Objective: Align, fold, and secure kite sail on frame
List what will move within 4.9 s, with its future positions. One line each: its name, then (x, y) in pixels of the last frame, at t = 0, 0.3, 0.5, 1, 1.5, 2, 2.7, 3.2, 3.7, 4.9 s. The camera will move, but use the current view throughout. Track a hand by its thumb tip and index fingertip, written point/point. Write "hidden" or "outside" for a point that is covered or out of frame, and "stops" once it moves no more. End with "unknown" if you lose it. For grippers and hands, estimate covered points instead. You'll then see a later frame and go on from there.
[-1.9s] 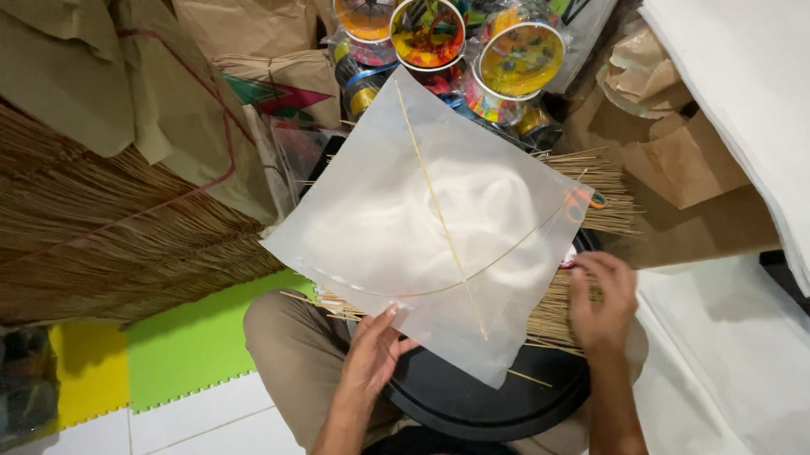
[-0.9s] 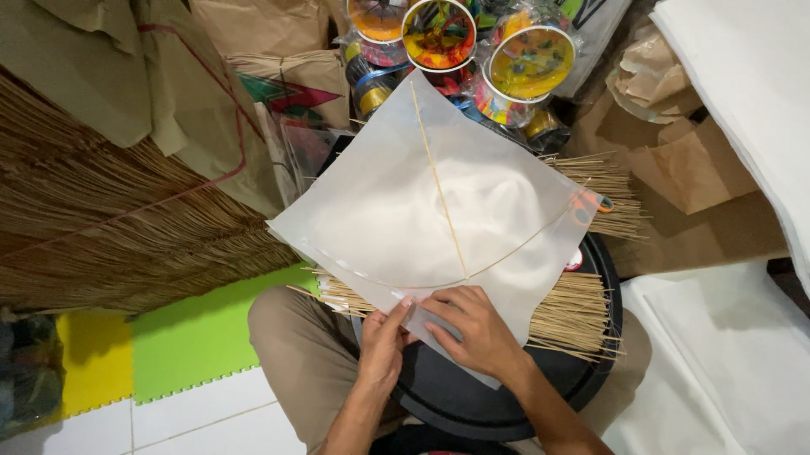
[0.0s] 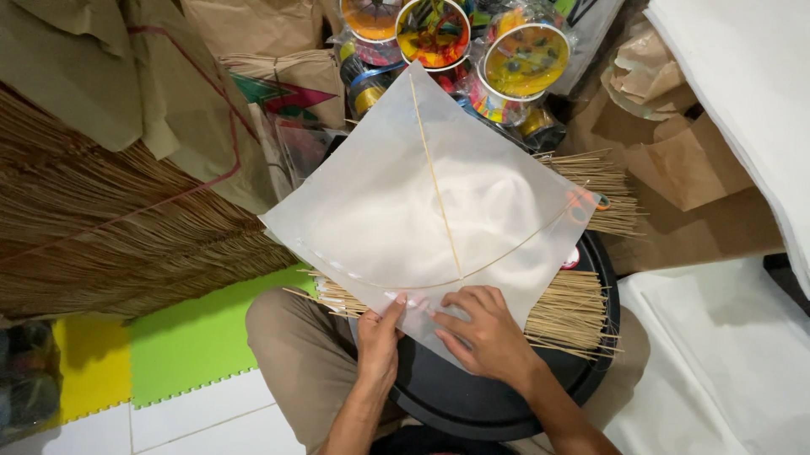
left hand: (403, 295)/(410, 293) (403, 298)/(408, 290) (403, 297)/(408, 290) (401, 296)/(404, 286) (394, 291)/(402, 289) (391, 288)/(393, 293) (388, 291)/(410, 314) (393, 296)/(418, 293) (417, 301)/(418, 289) (415, 297)/(414, 287)
right hand: (438, 330)/(433, 319) (419, 335)/(413, 307) (432, 338)/(427, 316) (429, 337)/(421, 312) (466, 340)/(457, 322) (565, 267)/(571, 261) (590, 262)/(593, 254) (449, 327)/(445, 306) (434, 334)/(429, 314) (439, 339)/(435, 318)

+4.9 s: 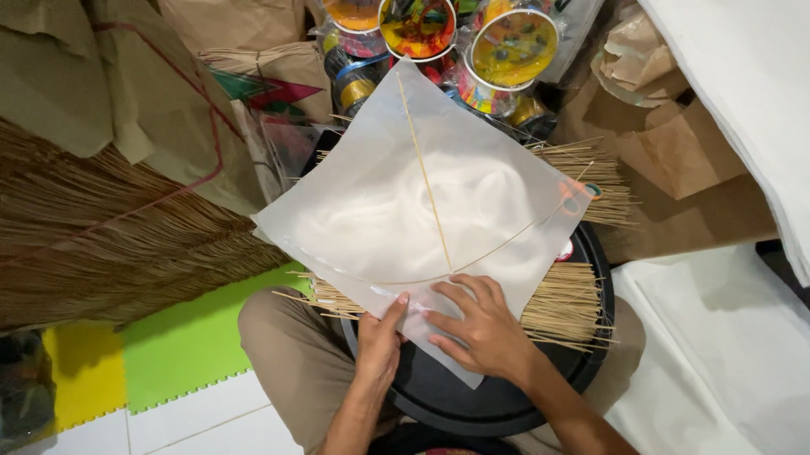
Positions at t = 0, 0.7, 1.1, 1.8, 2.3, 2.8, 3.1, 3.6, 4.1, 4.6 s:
left hand: (405, 294)/(404, 283) (403, 293)/(408, 285) (401, 295)/(399, 284) (400, 293)/(399, 281) (399, 295)/(412, 284) (401, 293)/(423, 296) (400, 293)/(415, 307) (400, 292)/(422, 297) (400, 292)/(412, 293) (403, 293)/(421, 298)
right hand: (429, 336)/(424, 315) (459, 340)/(454, 329) (462, 341)/(455, 316) (575, 254)/(576, 244) (456, 347)/(448, 324) (459, 344)/(456, 332) (454, 346)/(446, 327) (468, 345)/(463, 332) (467, 350)/(460, 329) (460, 355)/(454, 330)

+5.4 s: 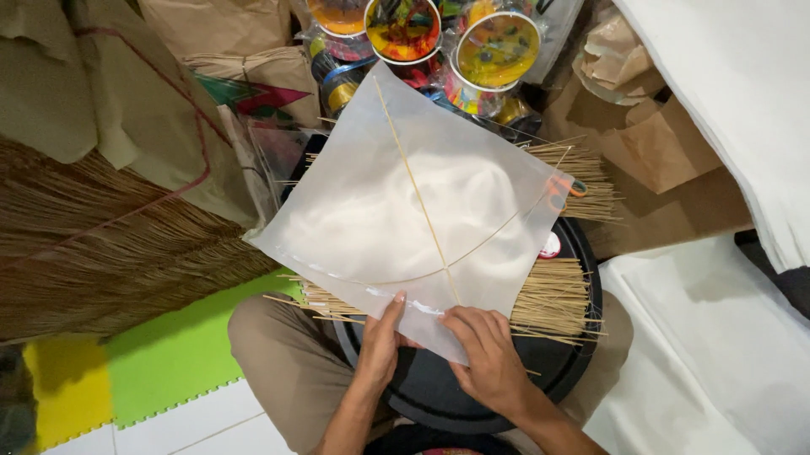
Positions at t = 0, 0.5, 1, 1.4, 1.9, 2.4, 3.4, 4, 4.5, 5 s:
translucent white kite sail on bamboo frame: (413, 219) (405, 214) (396, 208) (397, 211) (402, 210) (404, 209) (415, 216) (424, 217) (427, 214) (429, 207)
left hand: (400, 293)/(409, 292) (407, 302)/(415, 301) (406, 310)/(414, 305) (402, 314)/(417, 308) (398, 331)/(389, 295) (381, 300)/(376, 304) (366, 346)/(332, 344) (363, 331)/(365, 327) (364, 327)/(365, 321) (370, 328)/(368, 305)
right hand: (453, 348)/(441, 319) (462, 335)/(448, 317) (462, 336)/(444, 317) (461, 334)/(442, 317) (449, 326)/(444, 316) (460, 312)/(458, 297) (481, 320)/(474, 295) (506, 327)/(491, 285) (439, 306)/(428, 290) (441, 298)/(432, 277)

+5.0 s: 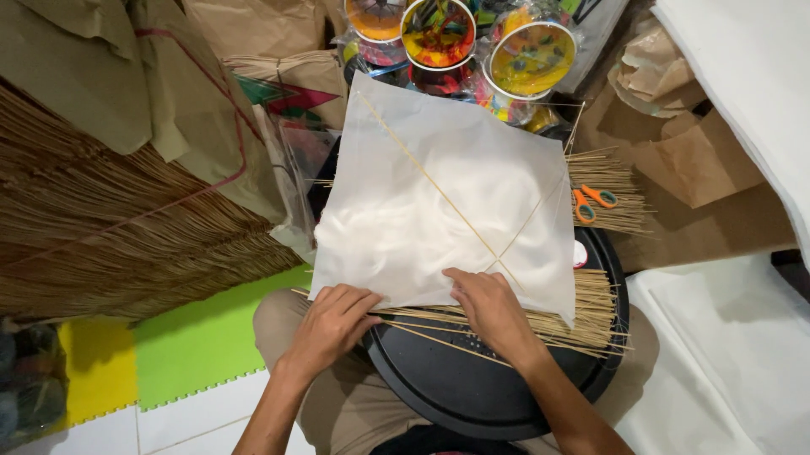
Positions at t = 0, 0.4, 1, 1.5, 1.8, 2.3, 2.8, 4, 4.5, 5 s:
left hand: (381, 320)/(380, 297) (378, 305)/(380, 306) (358, 303)/(366, 295) (352, 304)/(359, 290) (342, 300)/(349, 293) (345, 299)/(348, 280) (340, 295)/(347, 275) (371, 311)/(377, 301) (387, 307)/(389, 300) (398, 305)/(396, 298)
right hand: (452, 294)/(444, 273) (412, 319)/(399, 284) (392, 296)/(381, 278) (390, 299)/(380, 281) (393, 297)/(382, 281) (397, 292)/(389, 272) (387, 299)/(380, 275) (395, 287)/(388, 264) (409, 290)/(404, 266) (436, 293)/(429, 264)

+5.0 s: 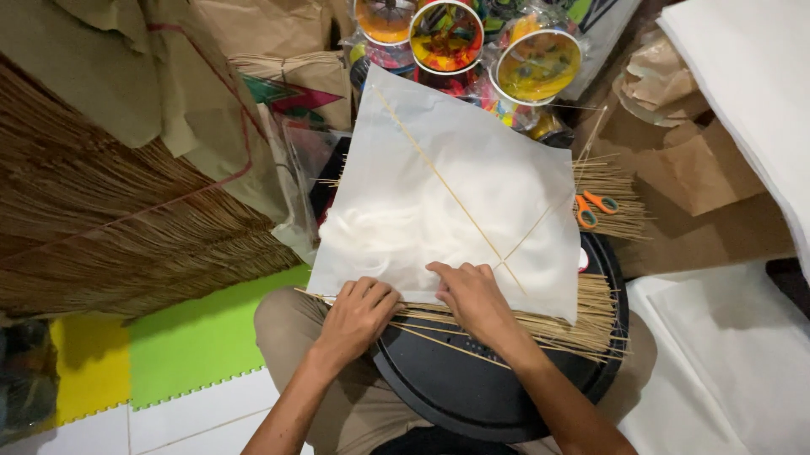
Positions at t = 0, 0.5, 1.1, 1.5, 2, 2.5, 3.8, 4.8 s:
left hand: (399, 306)/(397, 299) (419, 298)/(421, 297) (424, 299)/(423, 296) (437, 302)/(442, 289) (436, 300)/(442, 289) (439, 294)/(447, 285) (455, 303)/(453, 302) (445, 306)/(447, 304)
right hand: (436, 295)/(430, 266) (442, 303)/(433, 271) (453, 308)/(449, 271) (455, 302)/(447, 272) (466, 296)/(455, 267) (475, 291)/(461, 267) (472, 301)/(460, 292) (512, 309)/(505, 298)

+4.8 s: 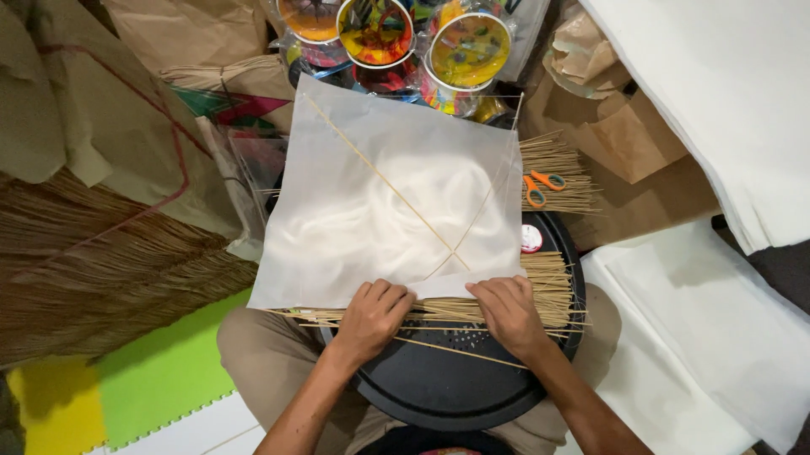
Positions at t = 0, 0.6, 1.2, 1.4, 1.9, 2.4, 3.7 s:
left hand: (410, 303)/(411, 300) (426, 307)/(428, 295) (445, 300)/(444, 296) (449, 298)/(447, 294) (457, 298)/(454, 296) (463, 298)/(461, 293) (456, 293)/(461, 287)
right hand: (477, 296)/(467, 287) (471, 295)/(469, 298) (478, 296)/(476, 290) (481, 294)/(478, 295) (490, 293)/(487, 293) (493, 292)/(493, 293) (471, 296)/(475, 281)

